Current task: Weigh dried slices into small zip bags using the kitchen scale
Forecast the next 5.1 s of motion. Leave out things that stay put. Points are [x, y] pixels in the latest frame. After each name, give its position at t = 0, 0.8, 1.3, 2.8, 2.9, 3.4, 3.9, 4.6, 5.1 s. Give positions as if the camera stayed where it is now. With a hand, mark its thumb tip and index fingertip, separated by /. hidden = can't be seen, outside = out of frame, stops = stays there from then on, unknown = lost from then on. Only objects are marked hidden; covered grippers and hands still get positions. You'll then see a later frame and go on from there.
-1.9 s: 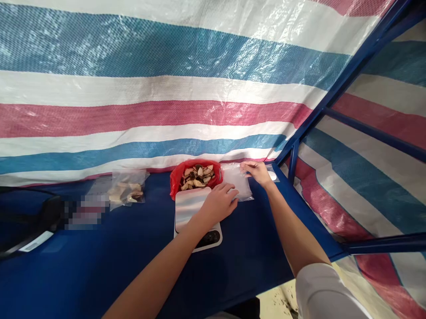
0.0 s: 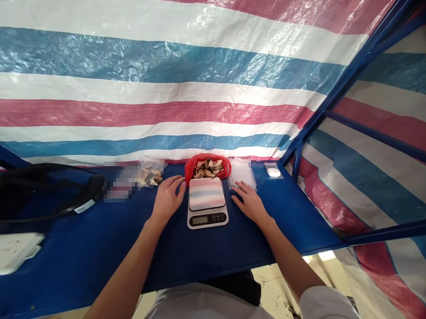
clear zip bag for dried slices: [151, 174] [151, 174] [151, 174] [160, 174] [164, 173] [193, 181] [196, 184] [191, 182] [190, 182]
left hand: [185, 184]/[187, 179] [181, 196]/[182, 186] [181, 195]/[183, 187] [171, 175]/[172, 169] [174, 172]/[174, 166] [189, 182]/[191, 177] [184, 179]/[188, 176] [199, 164]/[194, 176] [200, 168]/[198, 173]
right hand: [234, 196]/[230, 188] [231, 198]/[228, 188] [231, 198]/[228, 188] [228, 185]/[224, 179] [225, 183]/[220, 177] [207, 173]/[206, 164] [208, 175]/[208, 173] [197, 173]/[196, 170] [197, 173]/[199, 176]

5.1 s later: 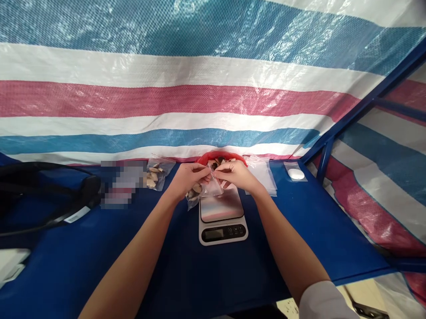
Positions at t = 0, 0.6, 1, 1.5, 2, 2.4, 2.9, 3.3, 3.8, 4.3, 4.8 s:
clear zip bag for dried slices: [203, 187] [204, 189] [203, 188] [203, 187] [205, 183] [203, 187] [204, 187] [206, 174] [212, 156] [210, 147] [212, 146]
left hand: [215, 169]/[212, 175] [214, 173]/[212, 176] [209, 172]/[206, 178] [211, 173]/[206, 178] [212, 180]/[209, 166] [214, 187]/[215, 166] [212, 187]/[213, 168] [204, 178]/[199, 173] [211, 159]/[205, 150] [209, 148]/[203, 136] [212, 142]/[203, 132]
right hand: [210, 175]/[212, 179] [214, 173]/[215, 176] [216, 171]/[217, 174] [216, 175]/[216, 176] [221, 173]/[220, 175] [213, 173]/[213, 175] [212, 175]/[210, 178] [223, 163]/[221, 164] [228, 148]/[227, 145] [230, 148]/[229, 148] [230, 149]/[227, 153]

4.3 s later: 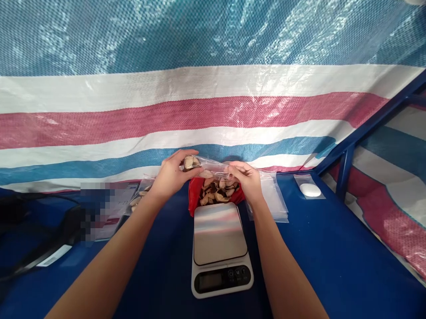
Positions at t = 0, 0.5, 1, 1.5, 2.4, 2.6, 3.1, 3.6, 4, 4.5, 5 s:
clear zip bag for dried slices: [205, 168] [207, 167] [208, 167] [212, 167] [210, 164] [209, 163] [206, 162] [204, 161] [195, 166] [192, 172] [199, 191]
left hand: [204, 170]/[197, 154] [205, 165]/[197, 150] [206, 153]/[205, 156] [213, 152]/[210, 154] [206, 153]/[203, 157] [204, 152]/[201, 156] [203, 151]/[201, 156] [197, 149]/[196, 153] [188, 163]/[185, 161] [177, 170]/[178, 171] [180, 197]/[181, 194]
right hand: [228, 168]/[228, 165] [228, 169]/[226, 171] [227, 170]/[223, 171] [229, 171]/[226, 172] [227, 171]/[223, 173] [226, 172]/[223, 172] [224, 173]/[222, 172] [223, 173]/[221, 172] [219, 171]/[218, 170] [222, 170]/[223, 164] [222, 192]/[222, 183]

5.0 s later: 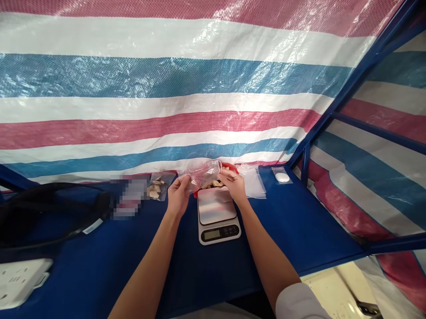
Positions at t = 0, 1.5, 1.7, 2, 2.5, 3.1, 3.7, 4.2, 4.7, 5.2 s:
clear zip bag for dried slices: [202, 175] [208, 197] [211, 199] [213, 199] [216, 201] [252, 182] stops
left hand: [190, 177]/[189, 177] [208, 182]/[207, 184] [206, 184]/[205, 184] [208, 185]/[207, 186] [213, 184]/[212, 185] [250, 193]/[252, 190] [255, 202]/[254, 193] [253, 201]/[251, 193] [241, 192]/[241, 186] [189, 194]/[189, 188]
right hand: [218, 176]/[217, 171] [219, 183]/[219, 178] [218, 184]/[217, 181] [220, 184]/[218, 186] [225, 183]/[223, 183] [262, 167]/[260, 167] [258, 168]/[256, 164] [246, 180]/[241, 175] [250, 177]/[245, 173] [241, 199]/[236, 192]

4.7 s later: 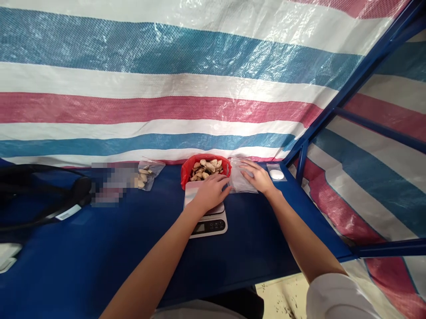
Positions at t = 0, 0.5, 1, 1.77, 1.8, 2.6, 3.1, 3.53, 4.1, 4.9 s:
clear zip bag for dried slices: [146, 175] [146, 175] [146, 175] [146, 175] [146, 175] [159, 172] [191, 182] [187, 191] [185, 186] [183, 183]
left hand: [231, 187]/[232, 181] [175, 186]/[176, 180] [176, 192]/[177, 182] [157, 175]/[158, 167] [158, 175]/[158, 167] [158, 176]/[166, 171] [185, 182]/[186, 176] [186, 185]/[188, 182] [179, 177]/[181, 177] [193, 170]/[193, 176]
right hand: [242, 172]/[237, 167] [230, 195]/[227, 187] [229, 196]/[224, 187] [229, 188]/[225, 182] [229, 189]/[225, 183] [230, 187]/[226, 181] [209, 178]/[205, 168] [202, 183]/[198, 177] [201, 180]/[198, 178] [192, 174]/[193, 177]

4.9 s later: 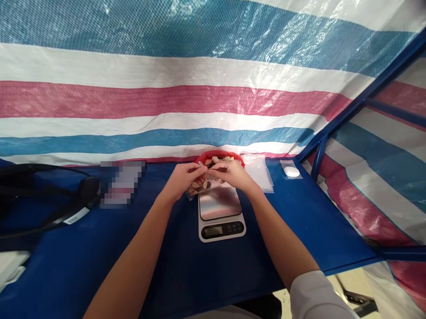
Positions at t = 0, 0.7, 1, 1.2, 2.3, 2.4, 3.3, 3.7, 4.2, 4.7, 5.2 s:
clear zip bag for dried slices: [200, 183] [200, 183] [199, 180] [201, 181] [203, 176] [204, 176] [203, 179] [205, 178] [209, 167] [210, 155] [216, 148]
left hand: [210, 168]/[208, 174] [207, 172]/[204, 178] [199, 172]/[196, 178] [204, 169]/[199, 177] [210, 185]/[208, 163] [211, 184]/[209, 164] [211, 183]/[210, 169] [205, 183]/[200, 179] [202, 171]/[195, 169] [202, 156]/[198, 153] [213, 144]/[209, 140]
right hand: [208, 172]/[208, 175] [210, 170]/[214, 178] [212, 167]/[212, 172] [209, 171]/[208, 174] [220, 168]/[216, 168] [220, 166]/[216, 163] [214, 173]/[211, 173] [220, 167]/[218, 167] [228, 158]/[225, 156] [226, 149]/[225, 146] [235, 145]/[233, 145]

